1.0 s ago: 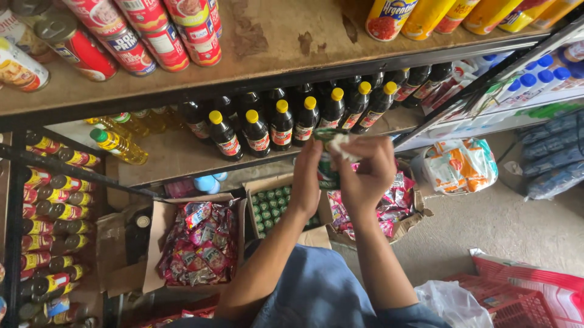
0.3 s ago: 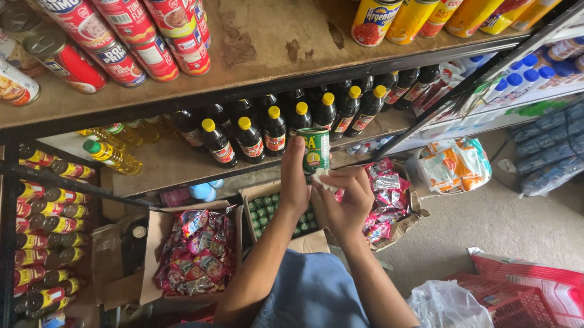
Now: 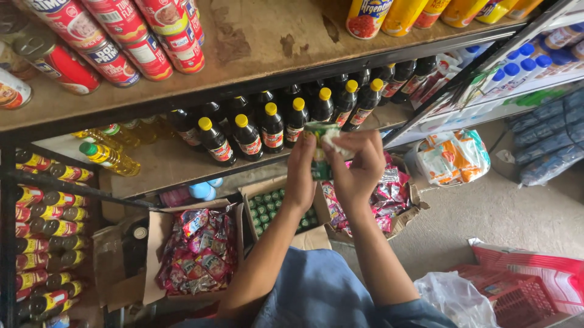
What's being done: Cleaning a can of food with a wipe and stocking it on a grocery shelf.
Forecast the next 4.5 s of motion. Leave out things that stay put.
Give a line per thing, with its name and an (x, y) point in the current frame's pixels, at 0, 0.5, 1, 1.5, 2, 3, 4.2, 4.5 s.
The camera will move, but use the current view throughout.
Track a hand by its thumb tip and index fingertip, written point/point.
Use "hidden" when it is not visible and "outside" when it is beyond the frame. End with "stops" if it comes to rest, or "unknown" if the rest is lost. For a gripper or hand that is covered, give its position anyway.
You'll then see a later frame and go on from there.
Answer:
crumpled white wipe: (332, 143) (328, 151) (321, 172) (325, 176) (331, 174) (336, 162) (329, 171) (341, 148)
left hand: (311, 137)/(325, 126) (307, 139)/(322, 125) (303, 140)/(309, 126) (308, 139)/(314, 130) (311, 137)/(319, 125) (329, 137)/(320, 130) (300, 131)/(297, 126) (314, 143)/(322, 127)
right hand: (325, 143)/(336, 142) (323, 152)/(333, 152) (311, 171)/(321, 170) (313, 175)/(327, 175) (318, 173)/(329, 173) (331, 159)/(338, 161) (319, 171)/(330, 170) (329, 146)/(341, 150)

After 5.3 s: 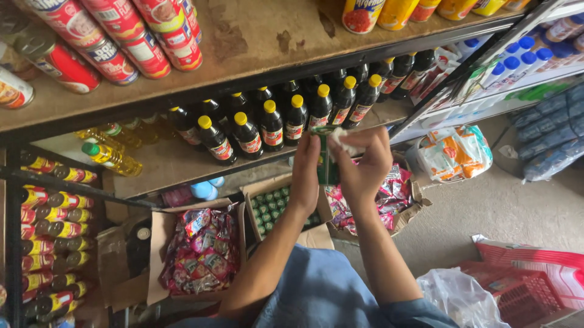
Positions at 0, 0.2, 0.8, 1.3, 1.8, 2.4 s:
green sardine can: (326, 156) (326, 148) (321, 146) (313, 146) (316, 148) (317, 150)
crumpled white wipe: (341, 139) (340, 157) (330, 170) (324, 155) (330, 144) (328, 139)
left hand: (322, 134)/(325, 119) (313, 133)/(328, 122) (314, 131)/(315, 116) (297, 137)/(318, 136) (306, 132)/(309, 122) (310, 135)/(313, 121)
right hand: (330, 139)/(342, 140) (330, 155)/(340, 157) (317, 167)/(329, 168) (315, 153)/(324, 154) (319, 144)/(332, 145) (315, 139)/(330, 140)

